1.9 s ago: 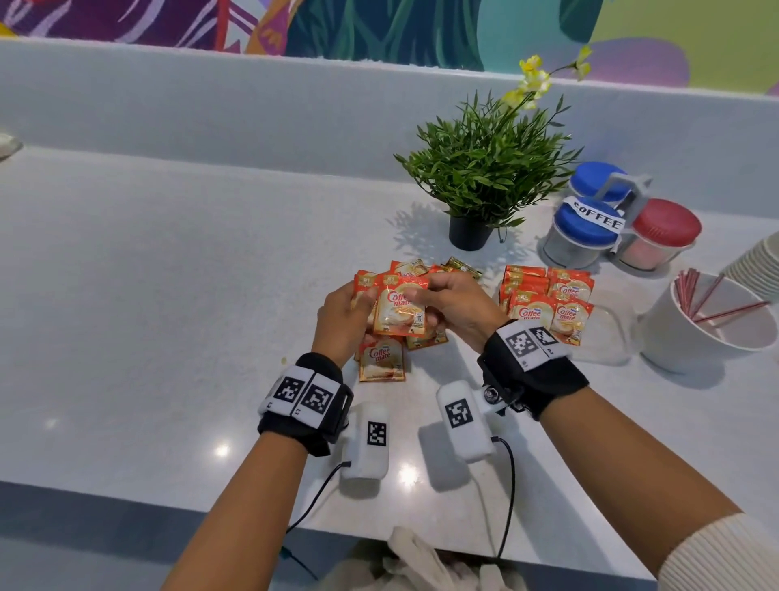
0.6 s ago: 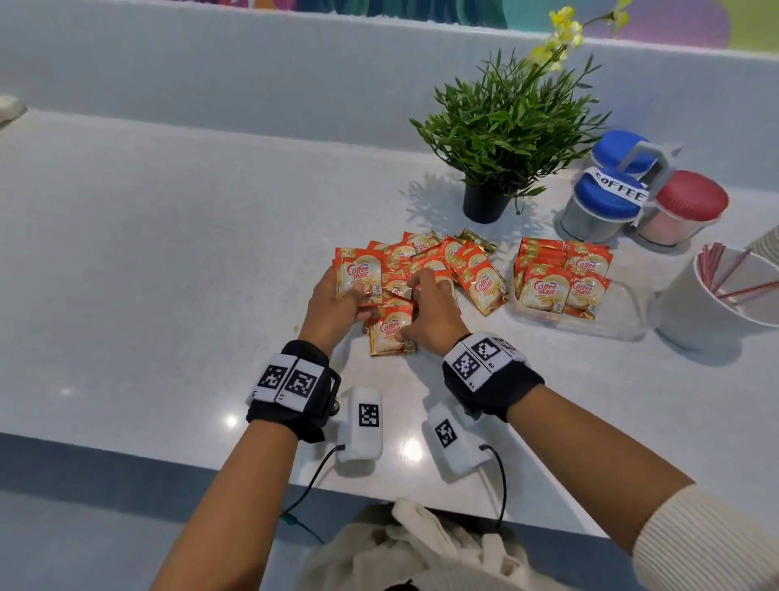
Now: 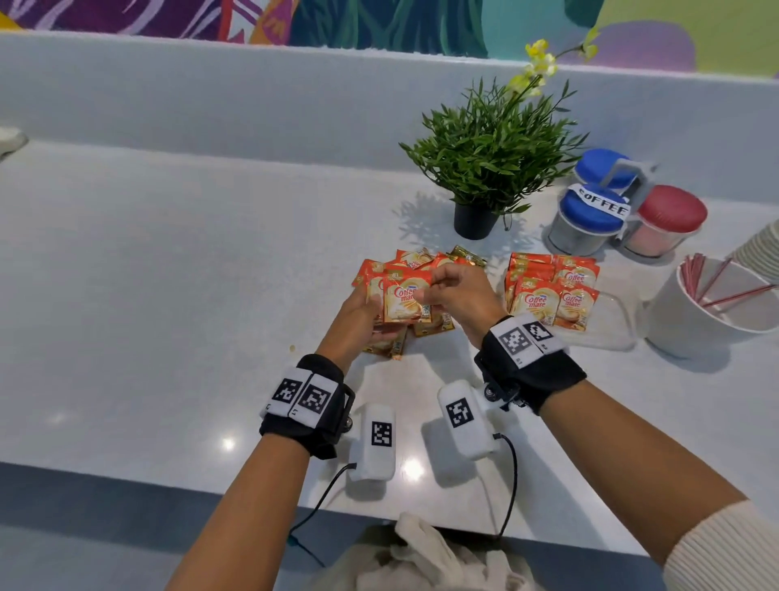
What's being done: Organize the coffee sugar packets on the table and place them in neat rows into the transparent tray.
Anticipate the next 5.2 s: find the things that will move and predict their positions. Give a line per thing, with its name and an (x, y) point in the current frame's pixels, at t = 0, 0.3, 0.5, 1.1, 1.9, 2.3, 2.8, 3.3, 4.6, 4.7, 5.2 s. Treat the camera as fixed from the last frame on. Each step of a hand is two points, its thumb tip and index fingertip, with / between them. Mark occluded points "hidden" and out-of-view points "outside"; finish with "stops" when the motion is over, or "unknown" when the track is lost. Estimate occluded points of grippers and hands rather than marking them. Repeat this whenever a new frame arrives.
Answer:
stack of orange Coffee-mate packets: (399, 296) (388, 295) (381, 293) (339, 298) (486, 294) (557, 296) (607, 277) (578, 300) (565, 312) (567, 312) (576, 313)
left hand: (379, 292)/(389, 276) (395, 299)/(393, 282) (386, 298)/(382, 276) (342, 303)/(337, 287) (470, 273)/(474, 264) (566, 299)/(555, 270) (574, 267)/(559, 245) (556, 313)/(518, 248) (555, 305)/(515, 249) (559, 304)/(511, 248) (468, 257)/(442, 229)
right hand: (410, 298)/(424, 288) (392, 292)/(407, 281) (386, 292)/(390, 300) (384, 337)/(401, 302) (493, 290)/(514, 282) (570, 308)/(577, 283) (605, 289)/(624, 284) (584, 311)/(591, 307) (588, 293)/(574, 275) (592, 292)/(574, 281) (518, 258)/(509, 237)

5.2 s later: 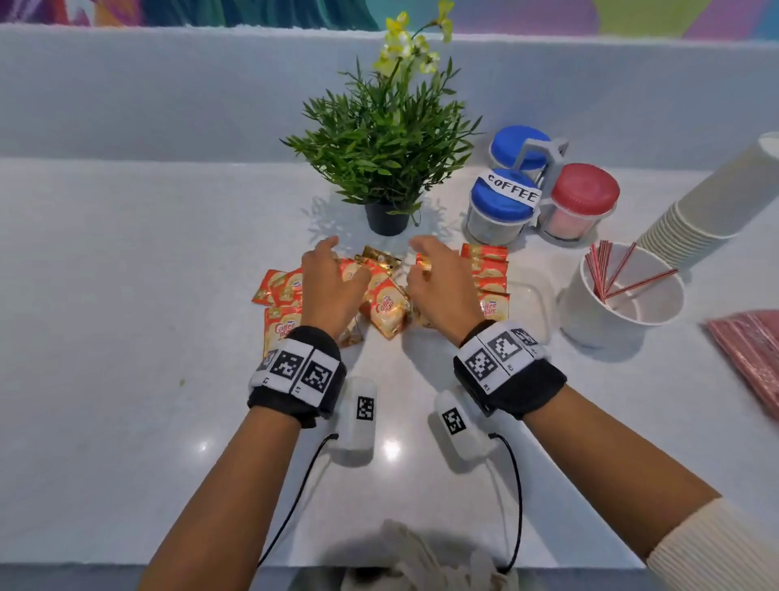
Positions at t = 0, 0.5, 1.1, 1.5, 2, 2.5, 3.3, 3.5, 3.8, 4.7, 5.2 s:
stack of orange Coffee-mate packets: hidden (292, 334) (294, 336) (297, 305) (291, 302) (266, 282) (314, 289) (344, 291) (363, 291) (452, 276) (500, 283)
left hand: (366, 265)/(339, 234) (281, 329)/(263, 304) (286, 332)/(267, 308) (266, 287)/(275, 288) (286, 286)/(291, 277) (282, 277)/(284, 268) (306, 273)/(311, 267) (351, 288)/(342, 266) (365, 286)/(348, 260) (463, 284)/(447, 253) (488, 291)/(468, 262)
right hand: (415, 264)/(409, 240) (333, 334)/(325, 299) (326, 324)/(335, 322) (306, 306)/(311, 296) (305, 309)/(320, 290) (324, 318)/(330, 296) (337, 272)/(327, 281) (346, 273)/(352, 271) (375, 299)/(379, 298) (466, 286)/(463, 296) (515, 277)/(521, 279)

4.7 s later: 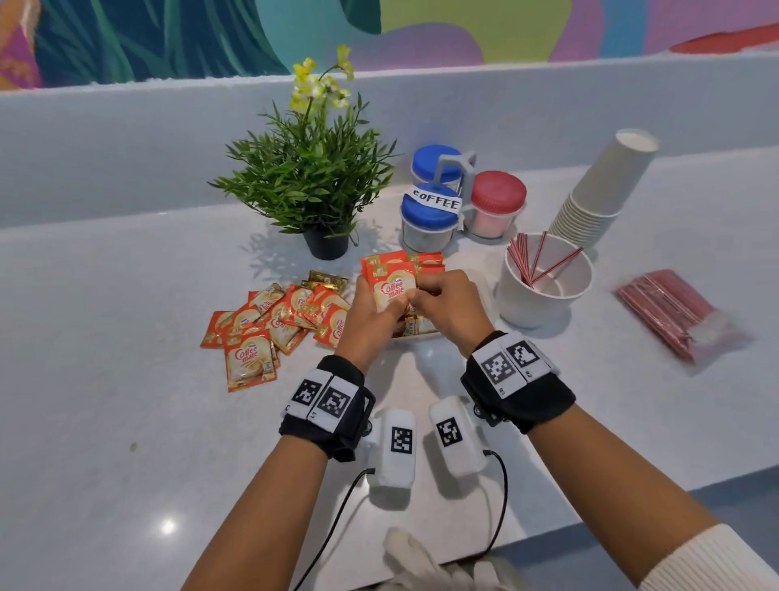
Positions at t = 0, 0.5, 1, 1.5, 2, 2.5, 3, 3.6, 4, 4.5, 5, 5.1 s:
stack of orange Coffee-mate packets: (392, 285) (438, 284) (437, 307) (435, 308) (426, 307) stops
stack of orange Coffee-mate packets: hidden hidden hidden hidden hidden hidden hidden hidden hidden (292, 327) (248, 315) (249, 316)
left hand: (405, 291)/(386, 265) (429, 294)/(407, 271) (416, 321)/(356, 269) (415, 314)/(352, 267) (420, 313)/(376, 259) (414, 311)/(378, 265) (392, 318)/(362, 274) (284, 315)/(288, 302) (255, 337)/(267, 327) (274, 318)/(278, 323) (244, 312)/(250, 309) (243, 316)/(249, 309)
right hand: (408, 292)/(406, 302) (450, 277)/(456, 278) (447, 297)/(449, 298) (444, 301)/(446, 296) (420, 289)/(432, 240) (422, 277)/(426, 240) (427, 275)/(430, 249) (332, 306)/(332, 282) (338, 335)/(330, 310) (299, 313)/(312, 315) (322, 325)/(326, 285) (324, 332)/(324, 283)

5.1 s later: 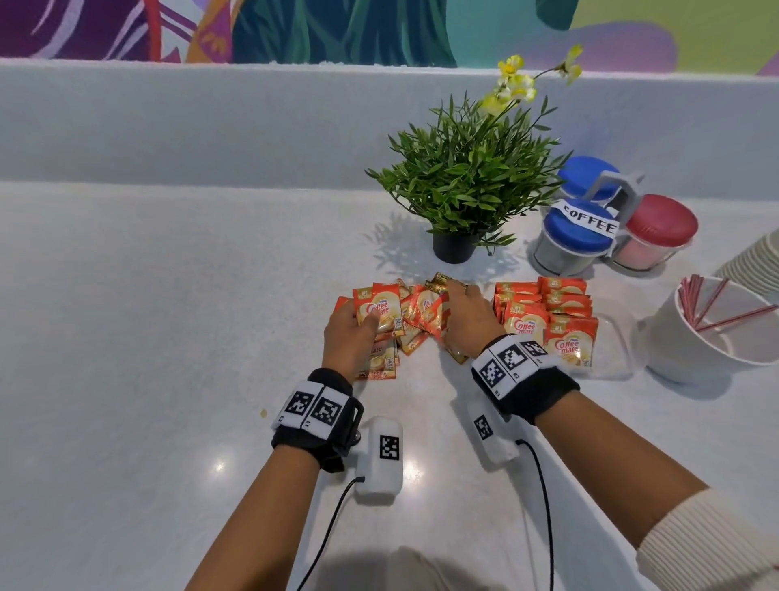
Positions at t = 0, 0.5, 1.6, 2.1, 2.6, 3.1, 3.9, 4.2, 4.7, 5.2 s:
stack of orange Coffee-mate packets: (379, 310) (412, 313) (502, 316) (584, 308) (619, 295) (609, 296) (582, 311) (581, 315) (578, 316) (586, 323)
left hand: (375, 309)/(378, 302) (373, 313)/(393, 306) (502, 323)/(496, 300) (574, 314)/(569, 288) (522, 346)/(485, 291) (490, 341)/(468, 291) (567, 351)/(541, 278) (568, 355)/(538, 275) (570, 356)/(545, 278) (581, 337)/(540, 263)
right hand: (443, 338)/(449, 288) (419, 305)/(432, 289) (510, 291)/(513, 283) (577, 310)/(567, 292) (626, 299)/(621, 288) (609, 298)/(609, 287) (584, 315)/(592, 291) (565, 327)/(570, 272) (566, 332)/(570, 274) (567, 328)/(575, 269)

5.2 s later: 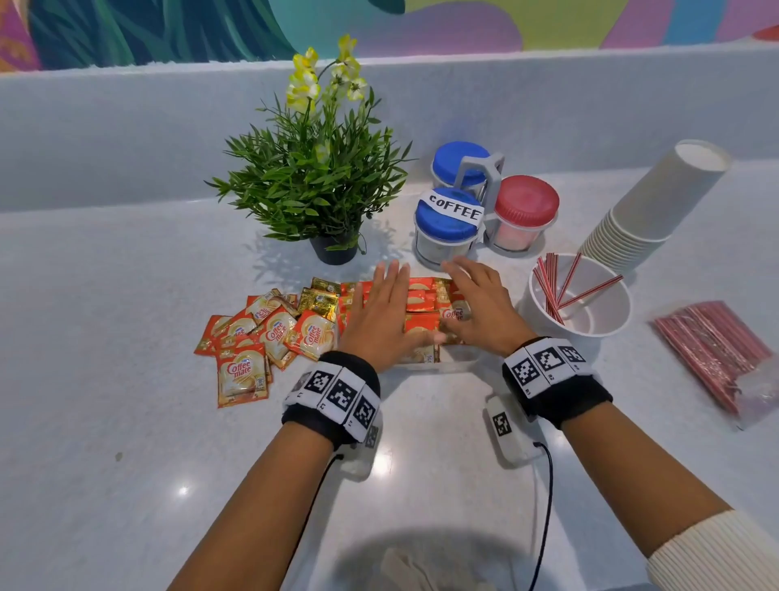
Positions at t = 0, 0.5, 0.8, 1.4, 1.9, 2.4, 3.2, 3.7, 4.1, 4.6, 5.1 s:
stack of orange Coffee-mate packets: hidden hidden hidden (227, 351) (160, 339) (195, 346) (188, 332) (214, 310) (385, 297) (458, 287) (456, 317)
left hand: (444, 330)/(404, 259) (248, 302)/(248, 291) (225, 372)/(213, 355) (233, 350)/(214, 351) (176, 332)/(178, 320) (185, 332)/(203, 321) (196, 328)/(208, 311) (219, 307)/(229, 290) (393, 290)/(391, 285) (450, 295)/(436, 281) (437, 343)/(423, 287)
right hand: (440, 320)/(444, 259) (305, 322)/(296, 285) (253, 362)/(265, 339) (259, 344)/(249, 336) (246, 383)/(252, 334) (228, 333)/(235, 335) (280, 370)/(269, 334) (289, 293)/(298, 301) (399, 296)/(408, 293) (463, 301)/(466, 288) (467, 324)/(467, 301)

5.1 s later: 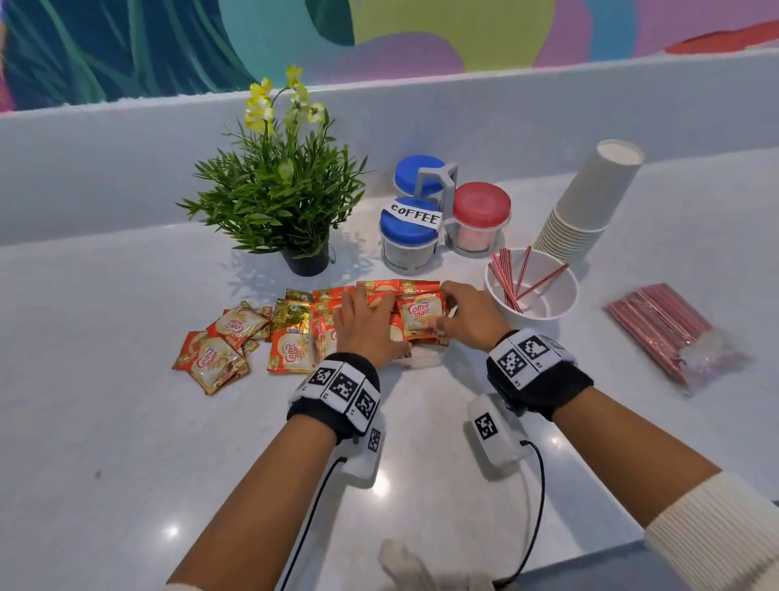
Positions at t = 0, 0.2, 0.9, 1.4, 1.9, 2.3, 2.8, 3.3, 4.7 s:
orange Coffee-mate packet: (213, 363) (213, 363) (213, 363) (213, 363) (213, 363) (213, 363) (216, 360) (205, 345) (142, 345)
left hand: (407, 341)/(391, 290) (408, 344)/(393, 294) (405, 345)/(379, 294) (408, 343)/(379, 287) (414, 335)/(377, 280) (302, 291)/(282, 272) (205, 370)/(191, 354) (185, 362)/(176, 352) (143, 335)/(150, 326)
right hand: (433, 320)/(432, 299) (429, 337)/(425, 308) (425, 322)/(416, 303) (422, 326)/(409, 267) (415, 328)/(404, 264) (333, 316)/(319, 266) (227, 359)/(229, 349) (213, 355)/(217, 347) (231, 319)/(249, 315)

